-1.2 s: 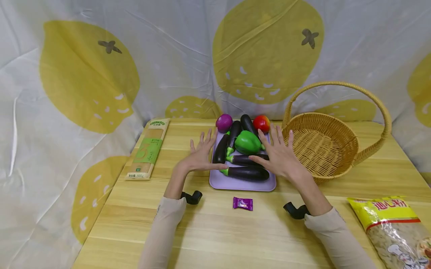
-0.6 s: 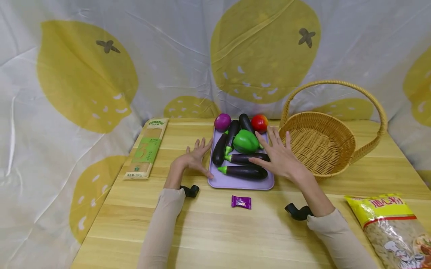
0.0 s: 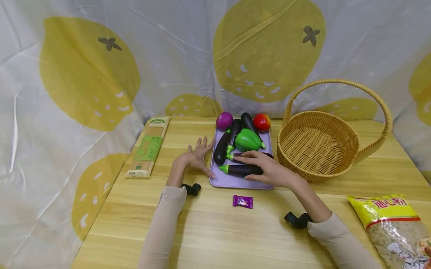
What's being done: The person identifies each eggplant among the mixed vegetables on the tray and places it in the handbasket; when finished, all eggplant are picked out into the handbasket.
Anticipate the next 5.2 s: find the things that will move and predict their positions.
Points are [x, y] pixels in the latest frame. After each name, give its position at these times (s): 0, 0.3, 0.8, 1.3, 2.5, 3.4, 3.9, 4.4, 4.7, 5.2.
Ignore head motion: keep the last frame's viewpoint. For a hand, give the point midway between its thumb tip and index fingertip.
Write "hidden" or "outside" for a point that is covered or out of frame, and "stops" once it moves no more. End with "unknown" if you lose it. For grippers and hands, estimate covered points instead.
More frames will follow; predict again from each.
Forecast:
dark purple eggplant: [243, 170] [242, 172] [242, 173] [241, 172] [311, 131] [322, 135] [322, 138] [322, 138] [322, 139] [327, 138]
right hand: [236, 169] [235, 173] [234, 173] [233, 171] [302, 127] [315, 130] [313, 133] [312, 133] [311, 130] [293, 120]

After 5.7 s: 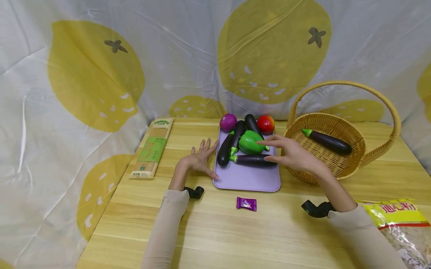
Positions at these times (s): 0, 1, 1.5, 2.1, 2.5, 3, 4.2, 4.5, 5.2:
dark purple eggplant: [255, 160] [250, 160] [250, 161] [249, 163] [251, 161] [276, 139] [324, 142] [323, 142] [320, 144]
right hand: [257, 152] [241, 161] [241, 161] [239, 163] [240, 161] [264, 135] [309, 136] [307, 137] [306, 139]

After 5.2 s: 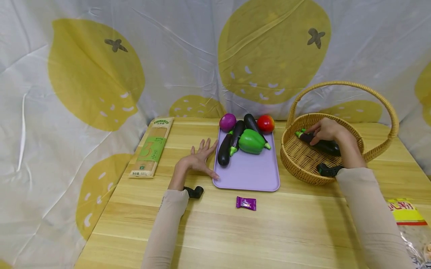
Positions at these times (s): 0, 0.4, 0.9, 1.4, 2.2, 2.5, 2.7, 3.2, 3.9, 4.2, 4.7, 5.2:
dark purple eggplant: [225, 149] [225, 149] [225, 149] [225, 149] [225, 149] [225, 149] [225, 149] [225, 149] [225, 150] [226, 150] [235, 141] [266, 134]
right hand: [306, 139] [305, 140] [304, 139] [305, 139] [266, 136] [234, 146] [224, 150] [219, 147] [219, 147] [220, 149] [232, 142] [267, 133]

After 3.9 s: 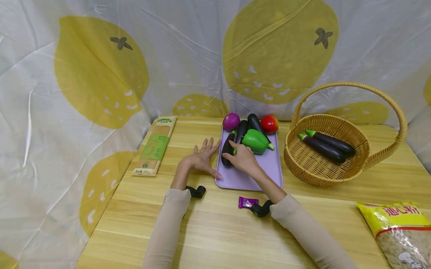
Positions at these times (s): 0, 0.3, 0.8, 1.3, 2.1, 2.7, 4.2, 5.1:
dark purple eggplant: [228, 149] [229, 150] [238, 142] [270, 135] [314, 147] [325, 149] [318, 154] [323, 156]
right hand: [222, 147] [223, 148] [235, 142] [271, 134] [310, 142] [321, 145] [316, 152] [305, 144]

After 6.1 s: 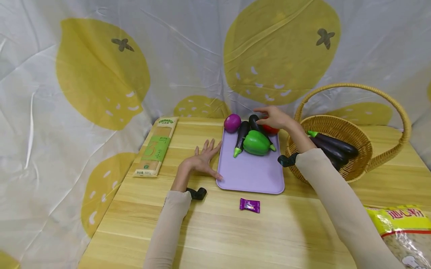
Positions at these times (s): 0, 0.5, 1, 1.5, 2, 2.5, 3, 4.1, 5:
dark purple eggplant: [256, 125] [257, 125] [258, 124] [267, 124] [280, 128] [301, 128] [326, 126] [319, 142] [319, 147]
right hand: [251, 116] [246, 120] [248, 118] [260, 112] [276, 115] [304, 120] [332, 124] [318, 134] [310, 142]

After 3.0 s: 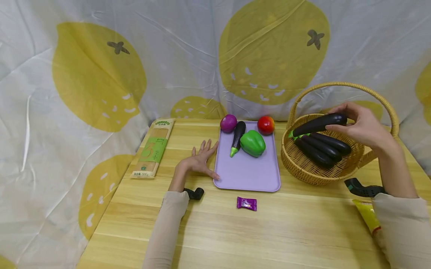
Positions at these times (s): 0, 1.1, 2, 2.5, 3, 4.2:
dark purple eggplant: [319, 124] [312, 140] [312, 144] [312, 153] [309, 155] [300, 158]
right hand: [324, 121] [311, 132] [304, 140] [299, 148] [297, 150] [291, 152]

